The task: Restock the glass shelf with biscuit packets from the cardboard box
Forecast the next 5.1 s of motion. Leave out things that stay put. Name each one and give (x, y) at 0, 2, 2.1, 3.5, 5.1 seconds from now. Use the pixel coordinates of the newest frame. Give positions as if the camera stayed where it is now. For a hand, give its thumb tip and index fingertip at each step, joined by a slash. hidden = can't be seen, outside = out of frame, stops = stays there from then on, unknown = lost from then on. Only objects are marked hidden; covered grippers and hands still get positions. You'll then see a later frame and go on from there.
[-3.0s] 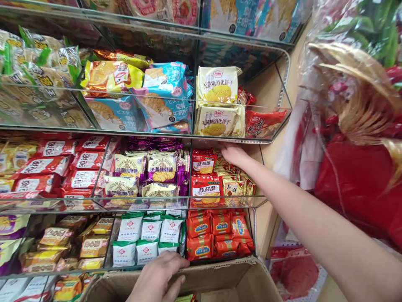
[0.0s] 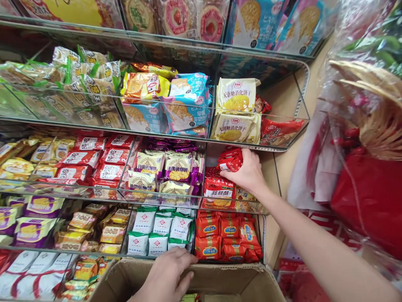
bunch of red biscuit packets: (230, 160) hidden hidden outside hidden
yellow biscuit packet with red edges: hidden hidden hidden (236, 173) (232, 160)
left hand: (186, 274)/(199, 266) (193, 273)/(200, 263) (193, 273)/(201, 263) (235, 209)/(229, 185) (199, 230)/(208, 214)

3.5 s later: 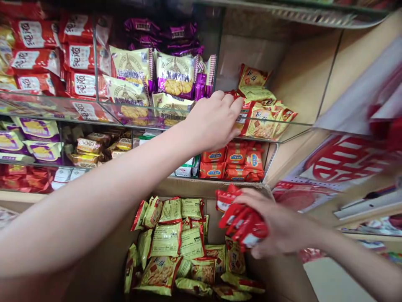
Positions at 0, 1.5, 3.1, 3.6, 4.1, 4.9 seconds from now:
yellow biscuit packet with red edges: (253, 81) (244, 78) (221, 76) (223, 78) (221, 78) (219, 82)
left hand: (242, 131)/(239, 104) (197, 154)/(208, 139) stops
right hand: (258, 261)/(233, 207) (245, 86)/(243, 81) (220, 73)/(224, 64) (242, 81)/(243, 71) (221, 77)/(221, 71) (219, 82)/(231, 66)

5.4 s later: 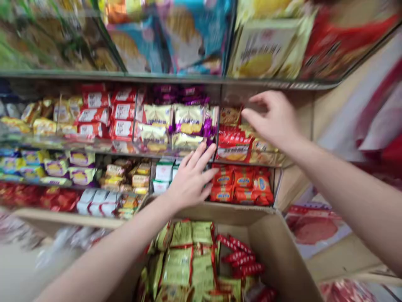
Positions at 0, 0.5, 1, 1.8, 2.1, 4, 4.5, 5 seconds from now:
yellow biscuit packet with red edges: (203, 232) (204, 239) (206, 225) (216, 210) (215, 208) (226, 115) (230, 117) (230, 117)
left hand: (211, 186)/(219, 174) (195, 245)/(198, 238) (204, 251)/(209, 222) (204, 198)/(209, 190) (202, 197)/(206, 191) unknown
right hand: (246, 118)/(249, 110) (211, 244)/(211, 238) (198, 233)/(204, 226) (227, 209)/(226, 211) (231, 205)/(226, 205) (224, 126)/(220, 103) (233, 109)/(233, 106) (215, 277)/(214, 271)

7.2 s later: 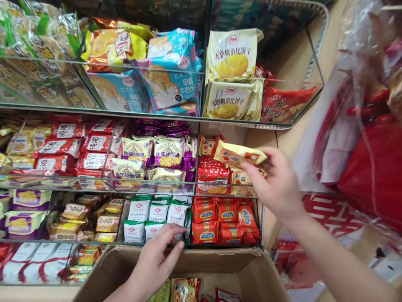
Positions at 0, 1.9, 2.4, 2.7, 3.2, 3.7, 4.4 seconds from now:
yellow biscuit packet with red edges: (239, 154) (213, 149) (213, 149) (213, 149) (213, 149) (213, 149) hidden
yellow biscuit packet with red edges: hidden hidden hidden hidden (200, 259) (199, 264) (213, 148)
left hand: (181, 243)/(186, 234) (180, 252)/(188, 255) (182, 254)/(190, 256) (183, 256)/(190, 257) (188, 248)/(194, 253) (187, 249)/(190, 259) (175, 233)/(179, 245)
right hand: (246, 165)/(253, 153) (184, 301)/(176, 290) unknown

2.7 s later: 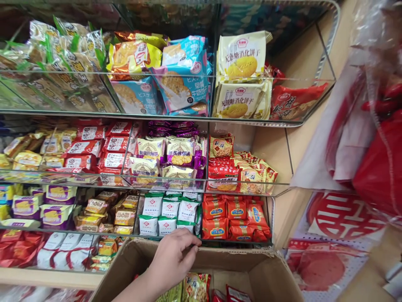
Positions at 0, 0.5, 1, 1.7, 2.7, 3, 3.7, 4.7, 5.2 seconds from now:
yellow biscuit packet with red edges: hidden (212, 251) (211, 256) (222, 147) (223, 151) (223, 151) (223, 151) (223, 151) hidden
yellow biscuit packet with red edges: hidden hidden hidden hidden hidden hidden (172, 291) (257, 203) (219, 150)
left hand: (195, 248)/(201, 250) (201, 239)/(206, 246) (199, 241)/(202, 251) (188, 227)/(191, 238) (192, 231)/(193, 246) (192, 231)/(196, 242) (186, 225)/(190, 234) (183, 245)/(196, 238) (194, 249)/(201, 237)

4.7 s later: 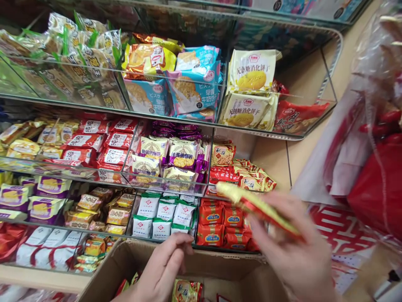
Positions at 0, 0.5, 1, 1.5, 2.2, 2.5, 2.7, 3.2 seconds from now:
yellow biscuit packet with red edges: (258, 210) (220, 155) (219, 154) (225, 156) stops
red biscuit packet: hidden hidden hidden hidden outside (203, 301) (200, 288) (204, 284)
left hand: (180, 248)/(192, 241) (189, 253)/(197, 241) (192, 262)/(201, 248) (190, 281)/(200, 283) outside outside/(190, 294) outside/(200, 279) (201, 269)/(205, 276)
right hand: (248, 222)/(248, 202) (221, 155)/(214, 143) (213, 166)/(212, 143) (217, 210)/(214, 212) outside outside (206, 294)/(200, 288) (213, 300)/(203, 277)

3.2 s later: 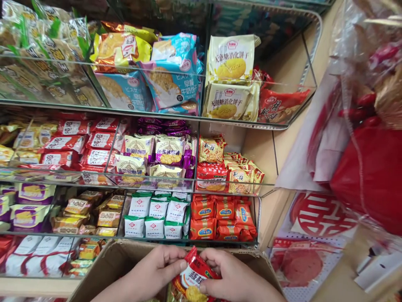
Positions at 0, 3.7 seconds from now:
right hand: (204, 293)/(194, 272) (202, 152)/(207, 132)

